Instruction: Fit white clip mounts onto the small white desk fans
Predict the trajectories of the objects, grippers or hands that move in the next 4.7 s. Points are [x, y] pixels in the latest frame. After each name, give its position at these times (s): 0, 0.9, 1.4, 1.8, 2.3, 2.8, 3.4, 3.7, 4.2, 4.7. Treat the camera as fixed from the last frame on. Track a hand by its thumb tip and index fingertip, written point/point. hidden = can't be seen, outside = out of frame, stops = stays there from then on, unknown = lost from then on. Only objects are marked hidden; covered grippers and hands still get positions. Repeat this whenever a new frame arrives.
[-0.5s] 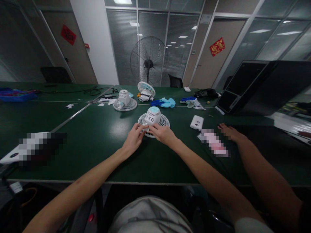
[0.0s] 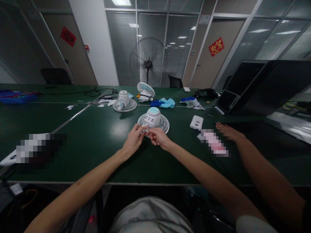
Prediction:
white desk fan with blue cap: [154, 121] [136, 121] [114, 111] [99, 105] [95, 108] stops
white desk fan without cap: [125, 102] [125, 102] [125, 102] [125, 102] [127, 100] [127, 104] [154, 119] [153, 117] [122, 104] [122, 104]
light blue knob screw: [121, 105] [121, 105] [121, 105] [121, 105] [122, 104] [127, 109] [150, 128] [141, 120] [116, 106] [120, 105]
white clip mount: [145, 131] [119, 119] [109, 117] [101, 116] [92, 114] stops
white clip mount: [118, 106] [118, 106] [118, 106] [118, 106] [121, 109] [125, 112] [147, 131] [139, 122] hidden hidden
left hand: [145, 133]/[149, 128] [121, 121]/[122, 117] unknown
right hand: [149, 129]/[148, 135] [161, 121]/[160, 129] [156, 125]/[156, 133] [154, 126]/[154, 135] [151, 131]/[154, 138] [243, 115]/[221, 120] [152, 131]/[150, 127] [152, 132]/[146, 125] [155, 130]/[150, 127] [154, 130]/[150, 129]

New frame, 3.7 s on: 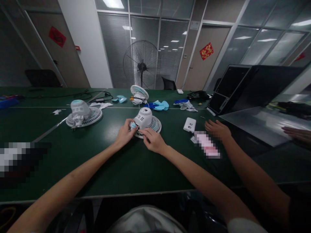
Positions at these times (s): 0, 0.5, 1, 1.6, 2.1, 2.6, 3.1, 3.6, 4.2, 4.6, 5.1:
white desk fan without cap: [146, 122] [113, 108] [113, 108] [115, 111] [138, 124] [148, 126] stops
light blue knob screw: [133, 125] [106, 111] [110, 109] [133, 124] [133, 124] [134, 153] [138, 152] [150, 128] [150, 128] [147, 134] [145, 134]
white clip mount: [131, 127] hidden hidden hidden [138, 135] [133, 134] [131, 140] [134, 140] [134, 142] [138, 140] [137, 140]
left hand: [136, 128]/[135, 123] [109, 113]/[104, 109] [111, 112]/[108, 108] [117, 115]/[116, 113] [140, 134]/[138, 133] [135, 134]/[138, 133] [135, 144]/[135, 143] [139, 137]/[135, 132] [139, 139]/[137, 136] [140, 138]/[135, 134] [139, 136]/[137, 133]
right hand: [145, 137]/[139, 130] [148, 135]/[143, 132] [147, 135]/[143, 134] [149, 133]/[145, 131] [143, 142]/[143, 140] [137, 157]/[132, 151] [139, 156]/[138, 151] [151, 130]/[152, 130] [151, 130]/[151, 129] [149, 136]/[148, 134] [147, 137]/[146, 134]

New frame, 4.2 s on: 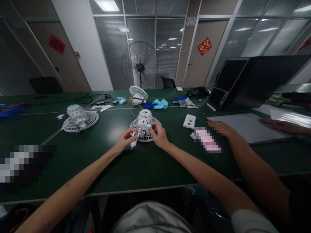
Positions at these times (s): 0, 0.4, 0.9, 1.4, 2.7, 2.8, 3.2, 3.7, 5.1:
light blue knob screw: [149, 126] [146, 132] [144, 133] [145, 133] hidden hidden hidden hidden [144, 131]
white clip mount: [133, 140] [137, 139] [136, 139] [138, 137] [141, 137] stops
right hand: [150, 128]/[150, 128] [147, 134]/[147, 132] [146, 135]/[145, 132] [146, 135]/[145, 132] [147, 135]/[141, 128] [147, 136]/[141, 127] [148, 135]/[142, 123] [150, 139]/[138, 127] [150, 135]/[145, 132]

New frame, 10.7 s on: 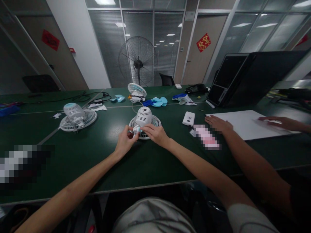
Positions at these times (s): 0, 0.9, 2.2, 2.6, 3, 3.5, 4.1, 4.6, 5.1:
white desk fan without cap: [145, 122] [144, 119] [143, 115] stops
light blue knob screw: [139, 129] [140, 129] [140, 125] [140, 125] [142, 125] [141, 125] [141, 127] [140, 126] [132, 122]
white clip mount: [136, 130] [136, 131] [138, 129] [137, 130] [138, 130] [138, 131] [138, 129] [136, 128] [129, 125]
left hand: [140, 134]/[135, 132] [139, 133]/[135, 131] [139, 133]/[137, 128] [139, 133]/[137, 128] [140, 134]/[138, 128] [140, 134]/[138, 129] [140, 133]/[137, 128] [139, 132]/[136, 122] [133, 125]/[134, 123]
right hand: [146, 132]/[141, 129] [144, 132]/[142, 130] [145, 129]/[143, 127] [144, 129]/[143, 126] [145, 128]/[144, 125] [146, 129]/[144, 127] [146, 130]/[144, 130] [148, 129]/[147, 130] [150, 125]/[146, 125]

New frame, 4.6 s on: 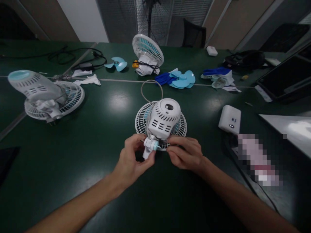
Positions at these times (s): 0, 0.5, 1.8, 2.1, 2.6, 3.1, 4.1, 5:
white desk fan with blue cap: [48, 96] [48, 96] [49, 93] [49, 93] [47, 93] [62, 105] [158, 114] [156, 113]
white desk fan without cap: [162, 121] [162, 120] [104, 73] stops
light blue knob screw: [156, 146] [140, 132] [99, 81] stops
white clip mount: [48, 108] [48, 108] [43, 105] [48, 105] [67, 117] [85, 129] [158, 149] [143, 148]
white clip mount: [149, 146] [134, 136] [97, 85] stops
white knob screw: hidden hidden hidden hidden [70, 118] [101, 119] [176, 102] [164, 120]
left hand: [152, 151]/[148, 136] [142, 136]/[143, 130] [56, 106]/[42, 98] [62, 105]/[45, 98] [64, 102]/[43, 97] [74, 115]/[65, 115] [153, 139]/[156, 133] [143, 149]/[143, 149]
right hand: [170, 150]/[168, 151] [175, 145]/[168, 145] [172, 143]/[167, 147] [171, 143]/[167, 146] [171, 143]/[167, 146] [170, 142]/[166, 145] [186, 115]/[179, 103] [168, 129]/[165, 120]

